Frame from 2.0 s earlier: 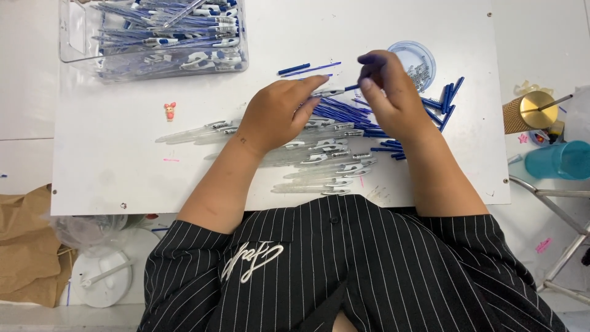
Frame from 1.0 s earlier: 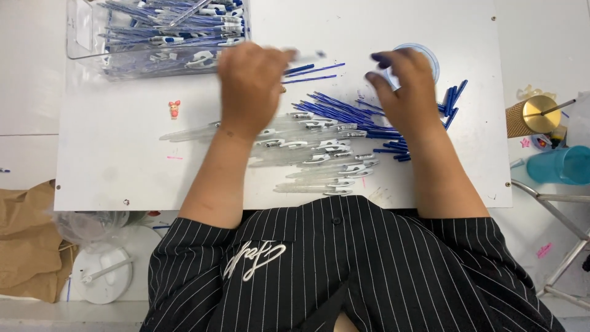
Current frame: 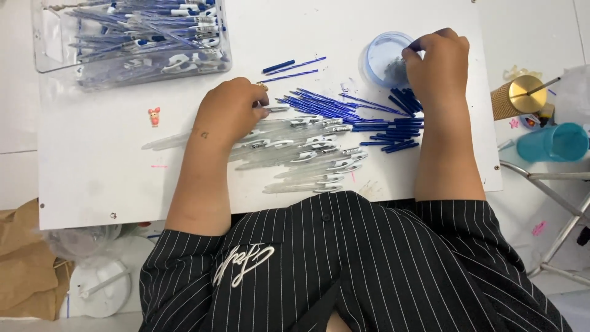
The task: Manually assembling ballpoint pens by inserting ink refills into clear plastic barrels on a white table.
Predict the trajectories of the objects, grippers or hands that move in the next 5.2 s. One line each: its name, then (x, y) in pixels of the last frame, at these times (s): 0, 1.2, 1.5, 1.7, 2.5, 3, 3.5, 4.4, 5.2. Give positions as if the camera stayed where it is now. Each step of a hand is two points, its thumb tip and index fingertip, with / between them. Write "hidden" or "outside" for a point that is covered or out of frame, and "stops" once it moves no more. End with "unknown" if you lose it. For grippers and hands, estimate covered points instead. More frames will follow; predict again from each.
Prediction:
clear pen barrel with white clip: (263, 110) (292, 97) (293, 98) (292, 97) (307, 98) (309, 98) (301, 86) (308, 92) (302, 87)
thin blue ink refill: hidden hidden hidden hidden hidden hidden (356, 94) (377, 71) hidden
left hand: (264, 113)/(263, 107) (290, 100)/(290, 95) (292, 102)/(290, 96) (290, 102)/(289, 96) (305, 102)/(305, 94) (306, 103)/(308, 95) (299, 91)/(301, 79) (305, 96)/(309, 85) (301, 92)/(300, 83)
right hand: (409, 52)/(411, 50) (396, 55)/(400, 54) (393, 63)/(389, 50) (392, 71)/(389, 60) (345, 93)/(342, 83) (339, 98)/(335, 90) (363, 96)/(362, 88) (353, 82)/(339, 71) (406, 102)/(414, 91)

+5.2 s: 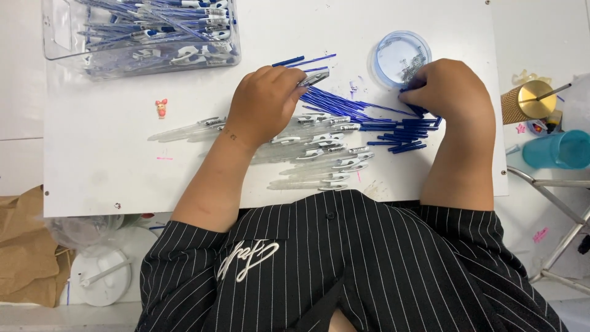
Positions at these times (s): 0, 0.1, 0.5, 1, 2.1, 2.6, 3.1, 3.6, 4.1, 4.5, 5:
clear pen barrel with white clip: (304, 82) (304, 83) (309, 85) (314, 91) (317, 91) (218, 21) hidden hidden hidden hidden hidden
clear pen barrel with white clip: hidden hidden hidden hidden hidden hidden hidden (289, 115) (306, 99) (310, 95) (311, 92)
short dark blue plunger tube: (412, 103) (412, 107) (373, 87) (355, 75) (344, 87) (249, 17) hidden hidden hidden hidden hidden
small metal spring: hidden hidden hidden hidden hidden hidden hidden hidden hidden (357, 73) (338, 89)
left hand: (303, 87)/(302, 77) (303, 87)/(303, 78) (308, 92)/(309, 79) (313, 96)/(315, 86) (315, 95)/(318, 88) (209, 19)/(218, 12) (227, 49)/(246, 32) (295, 114)/(292, 112) (306, 103)/(306, 99) (311, 97)/(309, 92) (310, 92)/(309, 88)
right hand: (408, 99)/(416, 88) (408, 103)/(415, 90) (371, 82)/(375, 71) (369, 76)/(375, 58) (350, 74)/(345, 91) (363, 60)/(368, 40) (391, 50)/(391, 41) (405, 58)/(410, 52) (394, 51)/(396, 46) (360, 79)/(361, 71) (344, 95)/(345, 87)

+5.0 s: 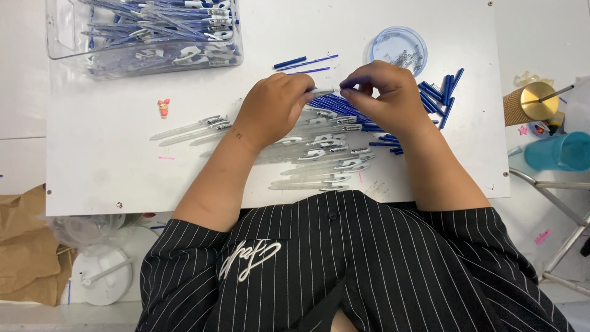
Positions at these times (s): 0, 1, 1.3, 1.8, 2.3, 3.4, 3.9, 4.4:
clear pen barrel with white clip: (312, 92) (301, 78) (305, 84) (314, 91) (307, 78) (301, 79) (301, 80) (308, 82)
thin blue ink refill: hidden (354, 71) (351, 75) (337, 88) hidden hidden hidden hidden
short dark blue plunger tube: hidden hidden hidden hidden hidden hidden (453, 92) (414, 46)
left hand: (311, 93)/(309, 89) (301, 79)/(298, 76) (309, 85)/(305, 82) (312, 94)/(312, 88) (308, 84)/(305, 82) (297, 82)/(298, 77) (298, 83)/(299, 78) (309, 83)/(308, 81)
right hand: (345, 95)/(345, 87) (362, 76)/(356, 70) (357, 75)/(350, 72) (342, 87)/(333, 71) (390, 58)/(402, 19) (460, 71)/(463, 65) (455, 77)/(463, 67) (444, 31)/(449, 17)

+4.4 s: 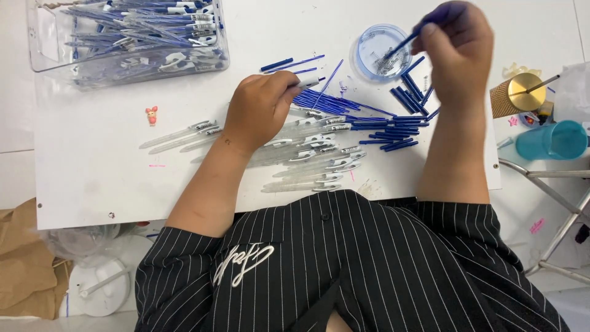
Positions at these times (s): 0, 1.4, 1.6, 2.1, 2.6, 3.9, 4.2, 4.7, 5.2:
clear pen barrel with white clip: hidden hidden hidden hidden hidden (286, 111) (286, 111) (295, 109) (298, 92)
short dark blue plunger tube: (400, 46) (334, 77) (326, 89) (332, 83) (328, 78) hidden hidden hidden hidden
small metal spring: hidden hidden hidden hidden hidden hidden hidden (370, 50) (334, 91)
left hand: (298, 87)/(297, 85) (297, 92)/(301, 85) (302, 98)/(303, 90) (299, 103)/(311, 68) (297, 97)/(307, 69) (229, 60)/(251, 49) (282, 89)/(288, 76) (291, 106)/(294, 104) (289, 92)/(294, 88)
right hand: (428, 30)/(432, 16) (346, 79)/(341, 69) (331, 90)/(327, 83) (341, 87)/(333, 79) (334, 84)/(329, 77) (418, 47)/(419, 44) (389, 49)/(390, 44) (375, 54)/(375, 45) (339, 94)/(342, 86)

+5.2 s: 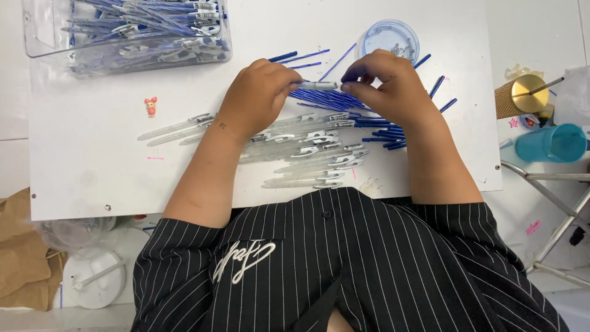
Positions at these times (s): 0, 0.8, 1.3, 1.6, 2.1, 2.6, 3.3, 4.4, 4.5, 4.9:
clear pen barrel with white clip: (304, 86) (296, 70) (296, 69) (299, 75) (293, 63) (293, 68) (300, 73) (306, 79) (304, 74) (300, 69)
thin blue ink refill: (337, 63) (329, 80) (351, 55) (340, 65) (321, 55) (322, 62) hidden hidden hidden hidden
short dark blue plunger tube: (421, 62) (421, 62) (421, 62) (421, 62) (421, 62) (417, 65) (353, 62) (340, 69) (346, 64) (350, 60)
left hand: (294, 86)/(299, 81) (284, 73)/(289, 67) (284, 74)/(287, 68) (291, 79)/(294, 71) (282, 69)/(284, 63) (283, 72)/(286, 66) (292, 78)/(294, 71) (299, 84)/(302, 76) (294, 81)/(298, 72) (289, 76)/(293, 68)
right hand: (345, 89)/(348, 80) (345, 71)/(341, 68) (375, 49)/(369, 45) (355, 60)/(351, 57) (446, 52)/(435, 39) (430, 71)/(425, 59) (377, 65)/(371, 54) (355, 71)/(350, 66) (364, 65)/(360, 59) (371, 62)/(366, 54)

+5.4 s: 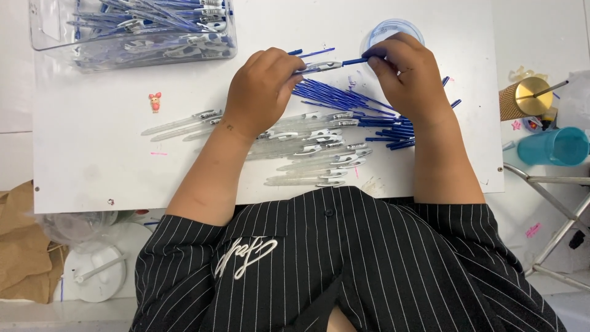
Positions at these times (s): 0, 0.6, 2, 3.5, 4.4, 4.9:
clear pen barrel with white clip: (308, 68) (310, 72) (313, 78) (188, 15) hidden hidden
clear pen barrel with white clip: hidden hidden hidden hidden (296, 113) (301, 95)
short dark blue plunger tube: (358, 61) (351, 69) (348, 74) hidden hidden hidden
left hand: (298, 75)/(302, 66) (301, 75)/(303, 72) (304, 82)/(306, 79) (177, 28)/(188, 10) (298, 117)/(293, 112) (299, 94)/(294, 91)
right hand: (373, 62)/(368, 56) (364, 69)/(360, 71) (353, 68)/(349, 77) (403, 30)/(391, 34) (400, 49)/(401, 41) (397, 31)/(398, 27)

